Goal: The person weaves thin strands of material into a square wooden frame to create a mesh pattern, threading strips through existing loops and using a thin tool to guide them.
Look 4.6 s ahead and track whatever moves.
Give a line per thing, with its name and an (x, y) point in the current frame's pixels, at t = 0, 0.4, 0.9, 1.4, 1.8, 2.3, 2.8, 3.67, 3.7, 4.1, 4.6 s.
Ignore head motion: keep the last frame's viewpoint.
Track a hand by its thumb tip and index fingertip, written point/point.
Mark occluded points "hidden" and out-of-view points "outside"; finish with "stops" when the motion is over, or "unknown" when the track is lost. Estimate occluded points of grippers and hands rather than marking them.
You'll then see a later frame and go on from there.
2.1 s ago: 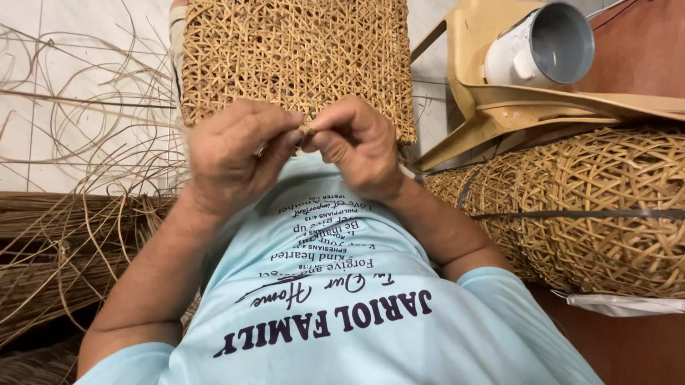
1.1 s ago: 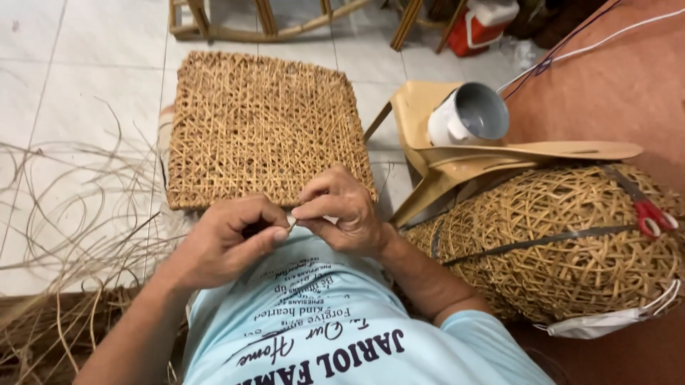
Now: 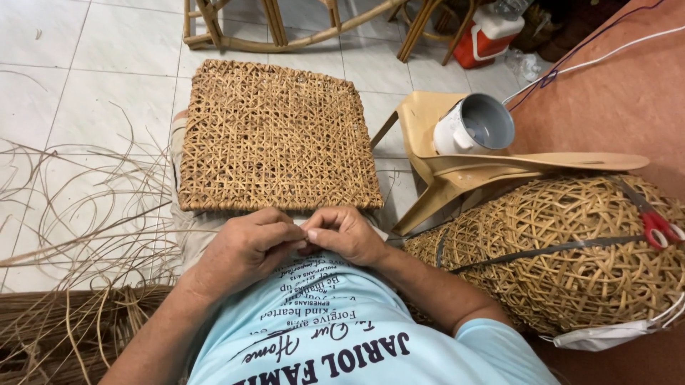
thin rattan strand: (300, 230) (305, 228) (283, 220) (284, 204) (257, 210) (254, 213) (264, 220) (229, 201) (229, 201) (270, 205) (252, 202)
left hand: (303, 245)/(306, 239) (299, 240)/(297, 240) (275, 225)/(275, 226) (285, 210)/(272, 195) (269, 214)/(261, 209) (250, 211)/(253, 220) (263, 226)/(266, 222) (169, 166)/(173, 167) (158, 161)/(162, 161) (255, 203)/(261, 204) (213, 171)/(236, 183)
right hand: (307, 236)/(302, 238) (308, 234)/(308, 233) (352, 173)/(335, 186) (299, 211)/(288, 209) (269, 225)/(261, 217) (269, 227)/(260, 218) (269, 232)/(272, 230) (302, 223)/(282, 218) (305, 223)/(285, 218) (316, 204)/(295, 200) (293, 211)/(279, 211)

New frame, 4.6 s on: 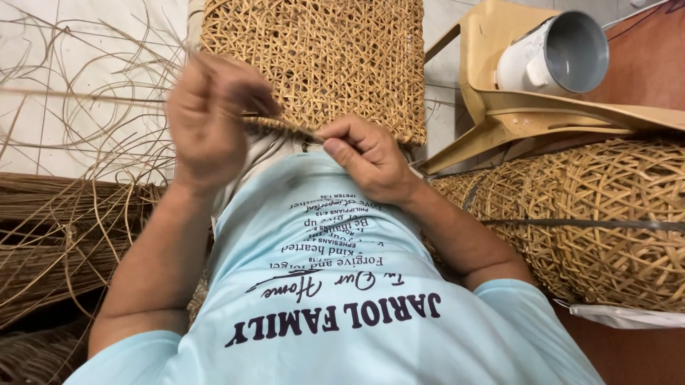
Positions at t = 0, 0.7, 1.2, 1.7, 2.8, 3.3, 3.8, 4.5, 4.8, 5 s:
thin rattan strand: (284, 122) (321, 133) (278, 118) (317, 108) (300, 112) (276, 105) (332, 56) (303, 94) (313, 109) (304, 113)
left hand: (238, 74)/(265, 94) (309, 131)/(286, 129) (222, 60)/(232, 75) (336, 139)/(313, 107) (164, 53)/(160, 56) outside/(118, 21) outside/(12, 53) (338, 130)/(335, 100) (306, 98)/(322, 91) (277, 85)/(295, 92)
right hand: (330, 138)/(314, 136) (386, 147)/(374, 127) (367, 151)/(349, 137) (334, 132)/(326, 132) (331, 127)/(324, 121) (300, 132)/(296, 131) (350, 108)/(346, 109) (307, 112)/(321, 108) (314, 121)/(307, 115) (319, 120)/(311, 117)

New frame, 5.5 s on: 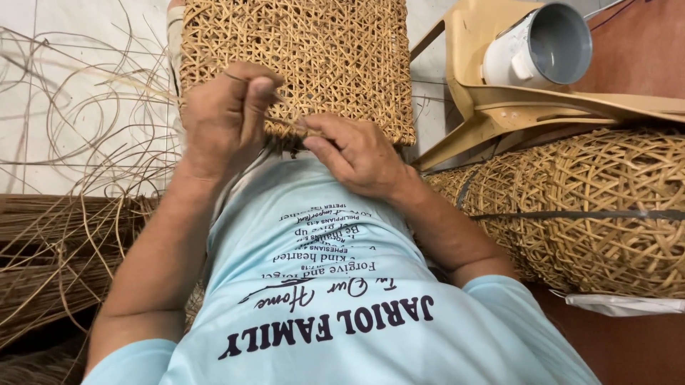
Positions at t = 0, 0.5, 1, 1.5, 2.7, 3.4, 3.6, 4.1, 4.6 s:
thin rattan strand: (283, 122) (291, 129) (283, 125) (296, 132) (278, 122) (297, 131) (288, 131) (297, 133) (297, 143)
left hand: (266, 82)/(278, 85) (264, 99)/(280, 113) (236, 83)/(240, 100) (277, 110)/(285, 122) (218, 72)/(229, 91) (286, 115)/(275, 123) (239, 118)/(232, 130) (283, 121)/(276, 125) (294, 138)/(299, 139)
right hand: (308, 143)/(300, 132) (306, 140)/(300, 142) (327, 144)/(318, 133) (311, 133)/(303, 142) (326, 146)/(329, 154) (322, 132)/(316, 146) (351, 144)/(346, 154) (316, 137)/(308, 142) (310, 146)/(303, 141)

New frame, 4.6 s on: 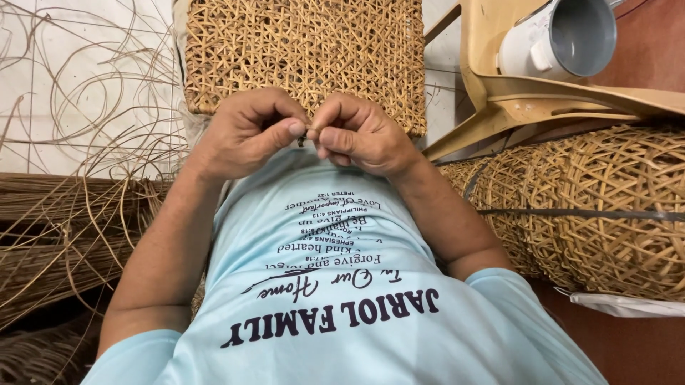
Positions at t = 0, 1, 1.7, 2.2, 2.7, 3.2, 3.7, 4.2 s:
thin rattan strand: (307, 132) (316, 130) (320, 145) (326, 144) (327, 150) (329, 149) (330, 158) (272, 134)
left hand: (304, 126)/(309, 127) (302, 135)/(307, 134) (317, 154)/(315, 155) (324, 154)/(321, 151) (320, 159)/(324, 158) (324, 156)/(326, 154) (331, 169)/(323, 172) (271, 139)/(260, 148)
right hand: (321, 134)/(313, 129) (325, 127)/(321, 120) (332, 148)/(328, 148) (334, 148)/(336, 150) (335, 151)/(334, 154) (337, 149)/(339, 153) (340, 157)/(342, 165) (547, 53)/(536, 51)

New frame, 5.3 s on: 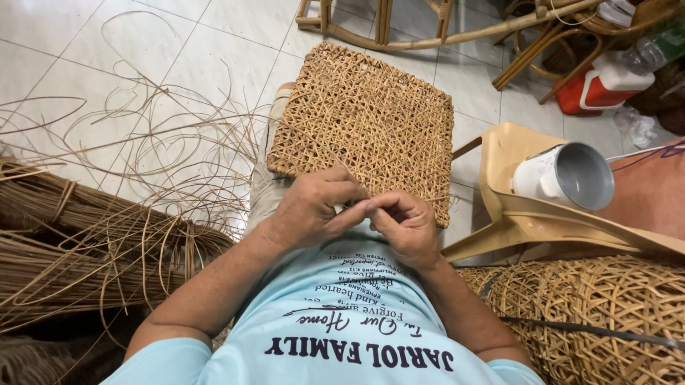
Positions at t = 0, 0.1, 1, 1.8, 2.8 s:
thin rattan strand: (366, 209) (368, 209) (367, 199) (373, 201) (363, 194)
left hand: (370, 205)/(369, 203) (368, 205)/(368, 206) (378, 215)/(375, 184) (367, 184)/(362, 191) (344, 156)/(342, 159)
right hand: (368, 211)/(366, 206) (368, 211)/(366, 205) (384, 209)/(381, 200) (394, 219)/(391, 212) (398, 215)/(392, 211)

